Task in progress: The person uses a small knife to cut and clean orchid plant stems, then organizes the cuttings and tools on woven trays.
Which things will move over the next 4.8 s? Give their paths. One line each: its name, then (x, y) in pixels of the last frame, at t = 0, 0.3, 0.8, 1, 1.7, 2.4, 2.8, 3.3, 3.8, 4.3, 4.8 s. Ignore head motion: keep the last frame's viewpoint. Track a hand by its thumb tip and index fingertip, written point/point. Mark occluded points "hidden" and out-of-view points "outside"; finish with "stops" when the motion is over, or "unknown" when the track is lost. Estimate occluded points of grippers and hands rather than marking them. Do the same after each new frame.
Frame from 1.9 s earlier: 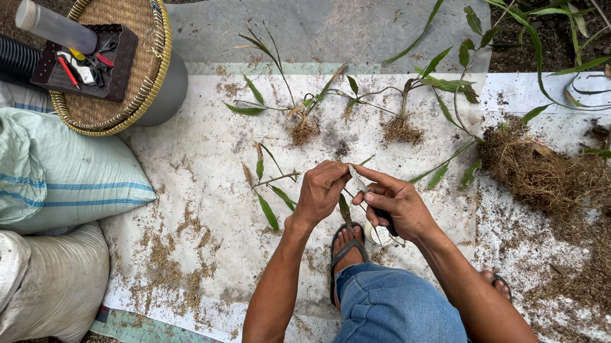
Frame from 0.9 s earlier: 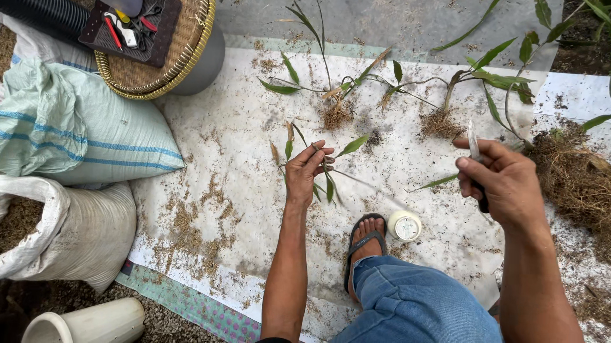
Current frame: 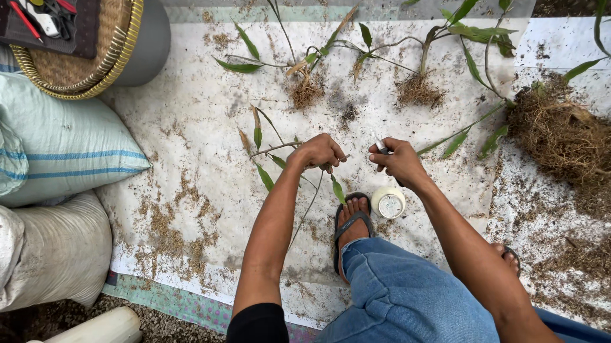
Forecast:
small black-handled knife: (383, 149) (366, 153) (350, 152) (341, 147) (341, 152) (399, 133) (410, 154) (384, 153) (377, 151) (374, 153) (370, 152)
thin orchid cutting with small leaves: (324, 171) (339, 170) (330, 168) (319, 173) stops
orchid branch with long green and dried leaves: (264, 152) (264, 152) (264, 152) (265, 151) (265, 147) (271, 111) (341, 107) (350, 117) (340, 115) stops
left hand: (340, 169)/(347, 163) (354, 172)/(359, 167) (305, 176)/(307, 168) (269, 162)/(270, 154) (272, 156)/(278, 149) (267, 112)/(286, 98) (341, 102)/(358, 95) (358, 117)/(366, 109) (357, 114)/(357, 107) (348, 115)/(353, 110) (348, 116)/(352, 113)
right hand: (372, 164)/(373, 157) (357, 167)/(356, 162) (346, 166)/(344, 163) (336, 162)/(335, 157) (333, 170)/(334, 153) (399, 133)/(392, 107) (406, 147)/(390, 114) (380, 146)/(372, 116) (373, 143)/(368, 113) (369, 142)/(364, 112) (366, 142)/(361, 113)

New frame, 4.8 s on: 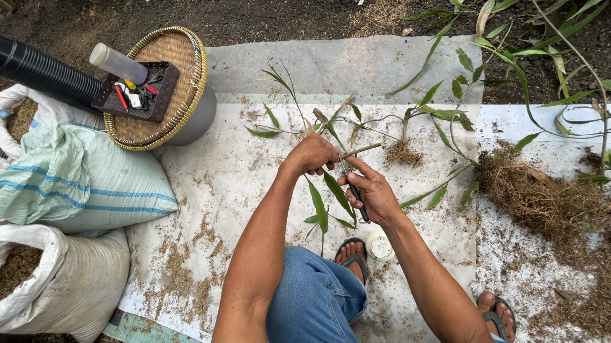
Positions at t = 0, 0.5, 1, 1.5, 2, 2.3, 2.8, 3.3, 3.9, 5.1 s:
orchid branch with long green and dried leaves: (327, 162) (320, 167) (316, 168) (318, 167) stops
left hand: (338, 165)/(341, 163) (336, 156)/(339, 163) (338, 151)/(337, 164) (337, 166)/(336, 167) stops

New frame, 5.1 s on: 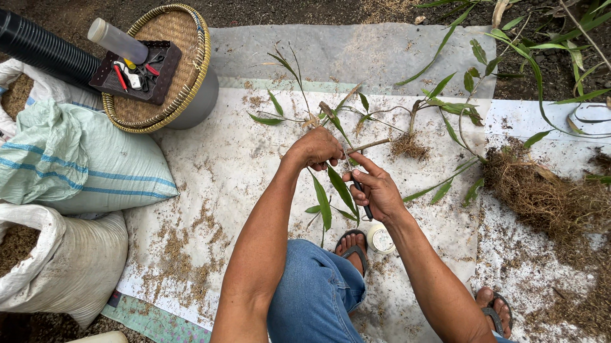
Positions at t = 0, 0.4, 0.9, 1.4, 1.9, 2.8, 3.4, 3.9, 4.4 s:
small black-handled knife: (357, 185) (360, 184) (365, 175) (388, 161) (403, 173) (399, 185) (399, 184) hidden hidden
orchid branch with long green and dried leaves: (327, 158) (331, 158) (340, 141) (352, 138) (371, 127) (364, 149) (366, 154) (399, 131) (414, 163)
left hand: (342, 161)/(343, 162) (345, 161)/(348, 161) (352, 151)/(361, 154) (350, 166)/(355, 174) (379, 138)/(385, 153) (383, 147)/(385, 153) (385, 154)/(391, 153) (385, 153)/(405, 175) (379, 200)/(387, 194)
right hand: (354, 177)/(351, 159) (360, 177)/(356, 160) (367, 166)/(364, 150) (390, 152)/(383, 135) (404, 162)/(397, 145) (399, 171)/(396, 146) (405, 172)/(402, 148) (415, 166)/(416, 141) (471, 188)/(456, 160)

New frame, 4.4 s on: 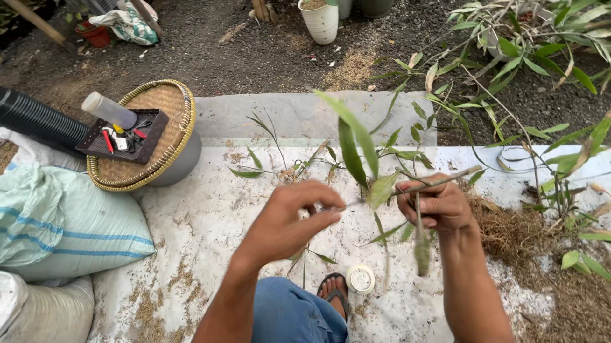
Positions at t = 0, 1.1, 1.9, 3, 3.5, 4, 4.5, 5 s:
small black-handled knife: hidden hidden (384, 226) hidden (366, 223) (356, 216) (350, 212) (347, 217)
orchid branch with long green and dried leaves: (372, 195) (352, 198) (337, 198) (333, 199) (331, 200) (327, 203) (320, 200) (318, 207)
left hand: (341, 220)/(346, 215) (359, 210)/(363, 206) (356, 204)/(352, 204) (355, 207)/(348, 201) (348, 210)/(344, 197) (344, 213)/(341, 204) (337, 208)/(336, 200) (332, 214)/(335, 207)
right hand: (419, 213)/(403, 190) (391, 205)/(376, 183) (383, 216)/(370, 195) (368, 220)/(359, 196) (363, 213)/(359, 198) (356, 211)/(352, 201) (357, 218)/(348, 191) (352, 224)/(342, 201)

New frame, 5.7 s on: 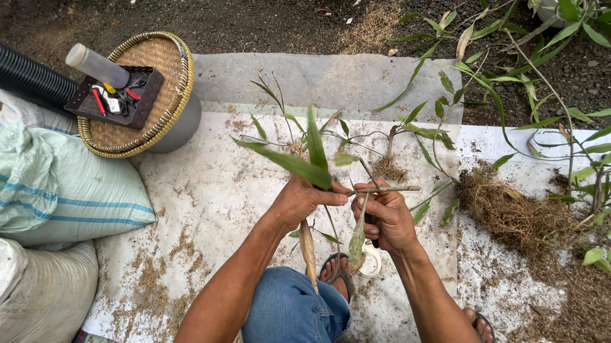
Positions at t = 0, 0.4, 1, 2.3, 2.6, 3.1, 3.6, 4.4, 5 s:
small black-handled knife: (367, 215) (365, 211) (376, 205) (365, 219) (364, 219) (366, 220) (361, 218) (355, 220) (360, 210)
orchid branch with long green and dried leaves: (331, 192) (330, 192) (343, 201) (328, 183) (328, 183) (332, 191) (333, 192) (327, 198) (258, 201)
left hand: (351, 207)/(349, 194) (353, 205)/(349, 193) (290, 231)/(289, 232) (338, 196)/(340, 187) (338, 197)/(341, 187) (344, 195)/(344, 195) (352, 199)/(345, 201) (344, 198)/(331, 210) (267, 200)/(271, 190)
right hand: (361, 206)/(358, 193) (359, 198)/(358, 190) (371, 187)/(367, 187) (356, 209)/(353, 181) (355, 208)/(352, 181) (359, 206)/(353, 185) (356, 205)/(351, 187) (347, 204)/(344, 190) (356, 195)/(356, 190)

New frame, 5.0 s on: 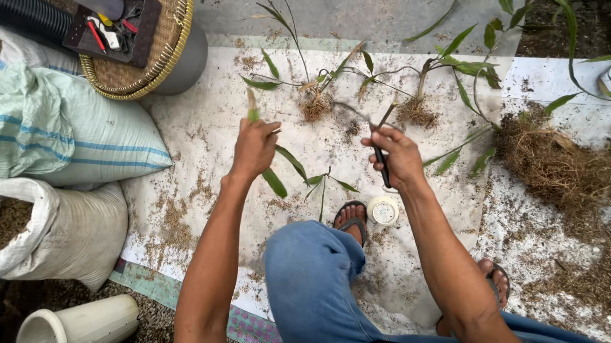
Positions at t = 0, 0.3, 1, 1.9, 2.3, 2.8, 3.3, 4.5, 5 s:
small black-handled knife: (379, 157) (351, 170) (331, 159) (292, 186) (288, 192) (292, 190) (304, 210) hidden (348, 153)
orchid branch with long green and dried leaves: (267, 145) (278, 166) (272, 150) (261, 162) (270, 157) (290, 144) (286, 152) (282, 153) (279, 154)
short brown orchid stem piece: (379, 124) (344, 148) (324, 138) (302, 161) (302, 168) hidden hidden (303, 168) (303, 168)
left hand: (277, 143)/(282, 133) (286, 160)/(288, 155) (278, 151)/(284, 149) (270, 160)/(274, 154) (280, 153)/(288, 153) (304, 154)/(308, 157) (301, 159)/(307, 156) (303, 178)/(304, 180) (228, 121)/(231, 125)
right hand: (376, 140)/(377, 134) (344, 164)/(346, 161) (326, 151)/(328, 152) (297, 171)/(297, 173) (297, 178)/(297, 181) (300, 178)/(297, 182) (302, 201)/(304, 196) (373, 162)/(372, 153) (287, 122)/(284, 113)

